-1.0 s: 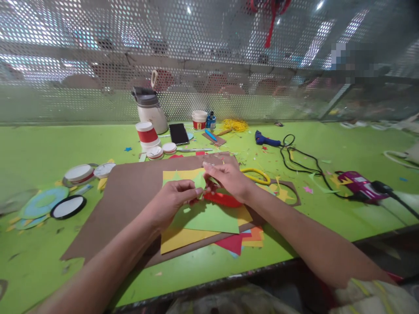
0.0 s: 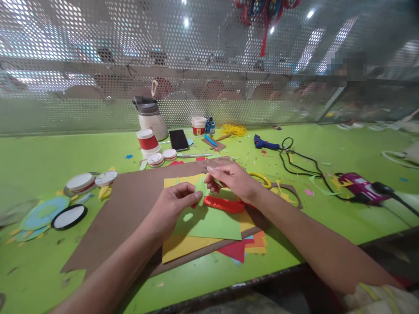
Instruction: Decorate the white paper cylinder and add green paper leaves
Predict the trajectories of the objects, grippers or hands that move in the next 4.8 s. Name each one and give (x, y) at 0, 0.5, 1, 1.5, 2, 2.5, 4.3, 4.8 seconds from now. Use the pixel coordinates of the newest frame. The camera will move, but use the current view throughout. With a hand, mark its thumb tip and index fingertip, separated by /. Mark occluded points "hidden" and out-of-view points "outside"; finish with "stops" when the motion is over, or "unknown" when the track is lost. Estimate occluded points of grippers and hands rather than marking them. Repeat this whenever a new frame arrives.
green paper leaf cutout: (202, 188) (203, 191) (203, 191) (198, 187) (201, 190) (201, 192) (211, 188) (206, 207)
left hand: (205, 196)/(198, 201) (203, 201)/(202, 201) (208, 199)/(202, 204) (203, 192)/(198, 197) (203, 192)/(201, 201) (203, 192)/(200, 199) (152, 162)/(155, 168) (131, 174)/(126, 176)
right hand: (208, 169)/(207, 184) (202, 185)/(206, 188) (202, 181)/(207, 189) (201, 181)/(206, 192) (199, 185)/(205, 190) (199, 186)/(205, 191) (204, 184)/(209, 188) (205, 203)/(206, 207)

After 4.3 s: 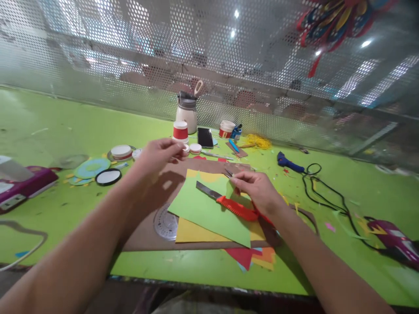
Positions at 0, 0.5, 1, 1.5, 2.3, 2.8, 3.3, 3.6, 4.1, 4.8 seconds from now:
green paper leaf cutout: (234, 186) (222, 203) (221, 199) (219, 199) (219, 200) (228, 180) (223, 174) (217, 158) (214, 155) (209, 152)
left hand: (189, 148)/(189, 154) (169, 153)/(164, 153) (203, 155)/(198, 159) (225, 153)/(222, 152) (218, 147)/(217, 147) (218, 146)/(216, 145) (216, 148)/(215, 146) (216, 151)/(215, 149) unknown
right hand: (229, 181)/(231, 186) (223, 198)/(222, 203) (222, 191)/(221, 196) (221, 193)/(217, 197) (220, 194)/(217, 198) (228, 176)/(227, 179) (223, 170)/(223, 171) (218, 150)/(217, 150) unknown

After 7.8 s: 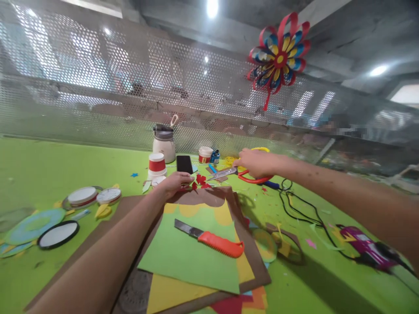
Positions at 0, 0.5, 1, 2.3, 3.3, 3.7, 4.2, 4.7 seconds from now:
small red paper piece: (194, 186) (197, 187) (204, 184) (204, 185) (204, 184) hidden hidden hidden
scissors with red and yellow handles: (238, 170) (220, 165) (211, 170) (215, 172) (215, 172) (218, 174) (225, 191) (220, 193)
left hand: (194, 176)/(197, 177) (197, 176)/(199, 175) (201, 181)/(198, 185) (201, 181)/(199, 185) (200, 178)/(200, 179) unknown
right hand: (251, 167)/(237, 168) (229, 164)/(227, 165) (227, 166)/(223, 168) (227, 170)/(224, 171) (225, 170)/(221, 170) (229, 172)/(225, 173) (234, 194)/(224, 186) (225, 196)/(217, 190)

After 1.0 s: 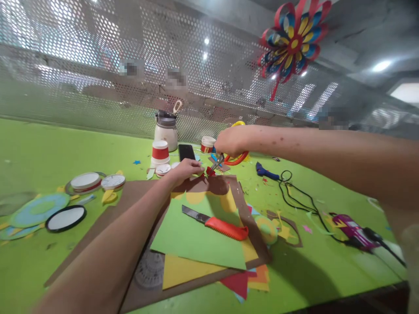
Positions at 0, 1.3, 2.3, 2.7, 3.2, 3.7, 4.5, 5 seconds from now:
green paper leaf cutout: (204, 172) (204, 173) (203, 171) hidden hidden hidden (192, 159) (221, 149)
small red paper piece: (209, 173) (209, 174) (209, 173) hidden hidden hidden (198, 160) (230, 154)
scissors with red and yellow handles: (225, 157) (227, 159) (226, 160) (227, 162) (231, 179) (225, 181) (228, 183) (246, 193)
right hand: (234, 155)/(230, 157) (234, 159)/(230, 160) (232, 159)/(228, 159) (235, 162)/(231, 162) (238, 183)/(227, 175) (229, 185)/(221, 179) (232, 187)/(225, 181) (237, 195)/(232, 186)

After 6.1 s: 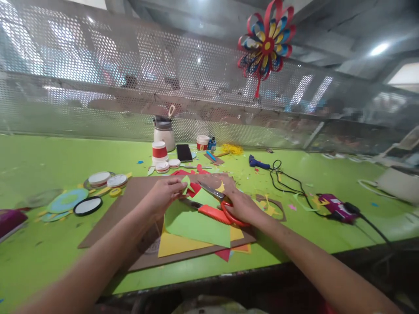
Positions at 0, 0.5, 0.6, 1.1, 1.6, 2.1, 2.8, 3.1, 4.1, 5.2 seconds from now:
green paper leaf cutout: (187, 183) (186, 173) (189, 174) (186, 179) (190, 180) (194, 185) stops
small red paper piece: (195, 188) (195, 173) (199, 174) (203, 174) (204, 175) (200, 179) (201, 181) stops
scissors with red and yellow handles: (223, 201) (217, 195) (217, 193) (220, 200) stops
left hand: (191, 186)/(188, 189) (187, 174)/(185, 176) (193, 175)/(190, 178) (192, 181)/(190, 185) (195, 182)/(187, 177) (200, 186)/(195, 188) (197, 185)/(196, 190) (194, 185)/(191, 189) (194, 183)/(190, 177) (198, 187)/(193, 181)
right hand: (223, 204)/(222, 197) (222, 201)/(216, 192) (220, 191)/(216, 185) (203, 171)/(204, 174) (207, 174)/(201, 171) (196, 182)/(196, 186) (197, 188)/(198, 192) (197, 185)/(199, 189) (203, 183)/(196, 176) (202, 184)/(198, 175)

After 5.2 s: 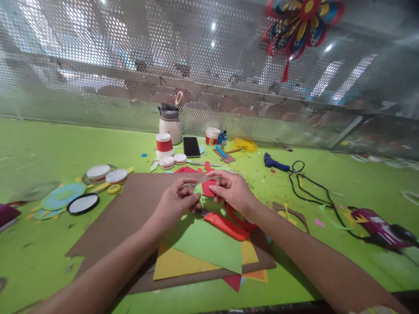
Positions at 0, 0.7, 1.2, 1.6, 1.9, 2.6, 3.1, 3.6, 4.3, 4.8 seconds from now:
green paper leaf cutout: (198, 190) (199, 195) (198, 195) (198, 191) (194, 185) (193, 187) (197, 190) (185, 182) (181, 180) (187, 182)
small red paper piece: (209, 188) (206, 190) (206, 190) (207, 189) (206, 188) (202, 185) (203, 189) (193, 180) (189, 176) (196, 178)
scissors with red and yellow handles: (232, 210) (232, 210) (232, 210) (232, 210) (232, 210) (232, 210) (232, 210) (228, 200) (238, 197) (232, 206)
left hand: (205, 194)/(199, 184) (204, 195)/(204, 188) (203, 195)/(203, 187) (204, 193)/(200, 184) (200, 189)/(194, 185) (199, 191)/(193, 192) (201, 192)/(203, 196) (193, 182)/(192, 188) (188, 181)/(188, 184) (193, 184)/(196, 186)
right hand: (210, 189)/(206, 177) (209, 193)/(202, 182) (208, 192)/(203, 178) (207, 190)/(206, 178) (208, 184)/(214, 183) (208, 185)/(209, 188) (206, 188)/(209, 192) (239, 204)/(228, 192) (235, 205)/(226, 188) (221, 215)/(223, 202)

